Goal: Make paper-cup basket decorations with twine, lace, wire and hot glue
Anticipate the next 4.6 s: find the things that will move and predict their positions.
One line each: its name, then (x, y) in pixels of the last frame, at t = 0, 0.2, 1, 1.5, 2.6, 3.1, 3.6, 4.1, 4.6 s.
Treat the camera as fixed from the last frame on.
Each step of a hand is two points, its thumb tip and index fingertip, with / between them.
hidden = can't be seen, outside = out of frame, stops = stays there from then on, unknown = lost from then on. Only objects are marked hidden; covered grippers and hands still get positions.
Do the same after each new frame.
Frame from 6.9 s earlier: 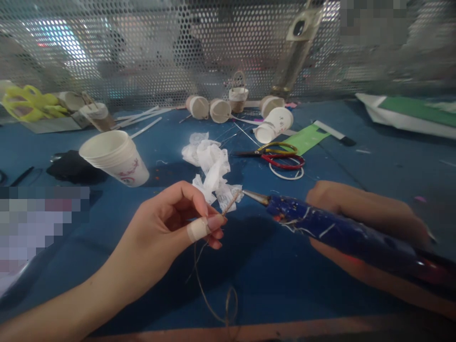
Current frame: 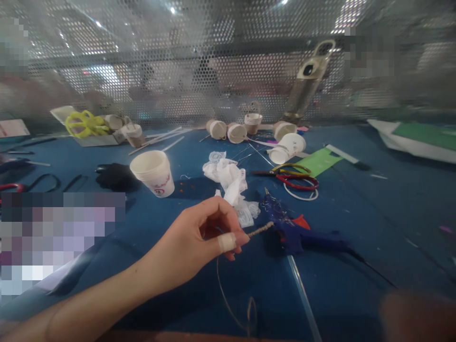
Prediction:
twine-wrapped wire with trailing twine: (248, 236) (249, 236) (256, 244) (258, 247) (260, 251) (261, 253) (260, 255) (260, 254) (259, 246)
left hand: (252, 237)/(236, 234) (251, 238)/(235, 234) (261, 246)/(241, 237) (263, 247)/(244, 240) (263, 253)/(248, 245) (264, 255)/(249, 248) (264, 258)/(249, 249) (260, 256)/(248, 249) (250, 246)/(247, 247)

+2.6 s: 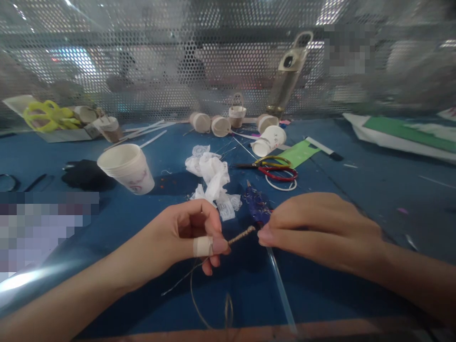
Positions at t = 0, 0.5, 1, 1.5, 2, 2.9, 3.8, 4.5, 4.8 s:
twine-wrapped wire with trailing twine: (229, 242) (230, 245) (230, 247) (231, 246) (230, 237) (230, 236) (227, 230) stops
left hand: (232, 245)/(218, 238) (233, 247)/(219, 240) (233, 250)/(219, 241) (230, 248)/(218, 241) (221, 239)/(216, 240) (224, 237)/(218, 235) (209, 230)/(215, 239) (214, 232)/(217, 239) (211, 230)/(217, 239)
right hand: (278, 236)/(260, 238) (276, 232)/(255, 234) (266, 233)/(250, 230) (249, 244)/(250, 235) (250, 236)/(249, 234) (252, 233)/(249, 231) (252, 228)/(246, 181) (259, 230)/(264, 238) (260, 228)/(255, 230)

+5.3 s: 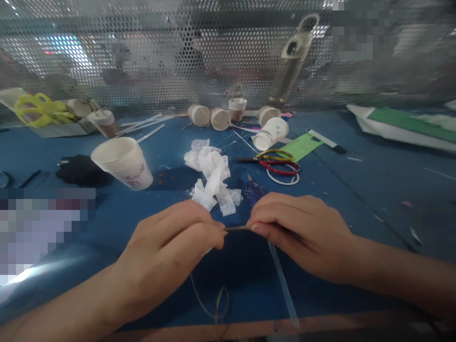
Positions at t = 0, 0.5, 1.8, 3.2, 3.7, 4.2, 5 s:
twine-wrapped wire with trailing twine: (229, 229) (233, 233) (237, 241) (227, 221) (229, 223) (218, 207) (231, 232)
left hand: (205, 230)/(219, 244) (228, 234)/(229, 253) (220, 241)/(229, 253) (224, 224)/(222, 238) (230, 226)/(225, 240) (220, 208)/(215, 231) (236, 223)/(230, 235)
right hand: (254, 224)/(250, 228) (253, 229)/(247, 227) (267, 222)/(259, 241) (257, 228)/(257, 237) (253, 236)/(245, 235) (259, 256)/(277, 265) (234, 256)/(235, 255)

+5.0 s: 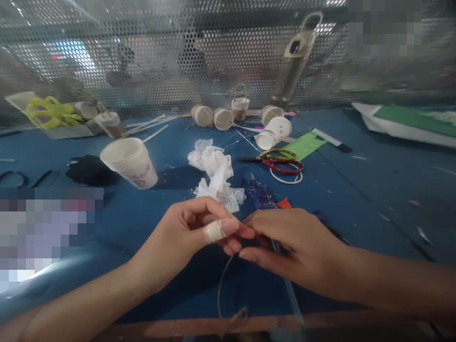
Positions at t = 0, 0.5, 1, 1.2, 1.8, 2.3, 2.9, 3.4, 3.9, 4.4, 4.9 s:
left hand: (240, 219)/(234, 231) (236, 222)/(231, 227) (245, 233)/(243, 237) (246, 239)/(246, 239) (240, 231)/(242, 231) (244, 241)/(247, 234) (243, 236)/(248, 235) (241, 232)/(245, 230) (246, 237)/(252, 234) (245, 241)/(252, 240) (239, 234)/(245, 236)
right hand: (238, 251)/(239, 250) (246, 238)/(242, 244) (248, 241)/(253, 254) (250, 244)/(260, 260) (250, 240)/(249, 252) (252, 241)/(257, 255) (252, 237)/(251, 244) (252, 234)/(253, 245) (253, 235)/(256, 244) (252, 247)/(260, 258) (257, 240)/(253, 259)

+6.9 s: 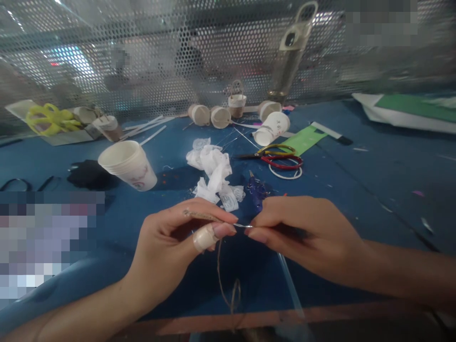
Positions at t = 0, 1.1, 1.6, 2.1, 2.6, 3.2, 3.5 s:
twine-wrapped wire with trailing twine: (224, 223) (214, 220) (236, 200) (223, 201) (223, 208) (223, 211) (222, 212)
left hand: (229, 225)/(234, 226) (228, 222)/(233, 216) (240, 203)/(242, 200) (226, 203)/(227, 199) (229, 211)/(228, 206) (232, 216)/(235, 211) (232, 216)/(234, 210)
right hand: (248, 229)/(257, 243) (240, 226)/(243, 237) (257, 217)/(270, 231) (247, 208)/(248, 234) (246, 216)/(252, 232) (244, 218)/(244, 227) (242, 213)/(244, 234)

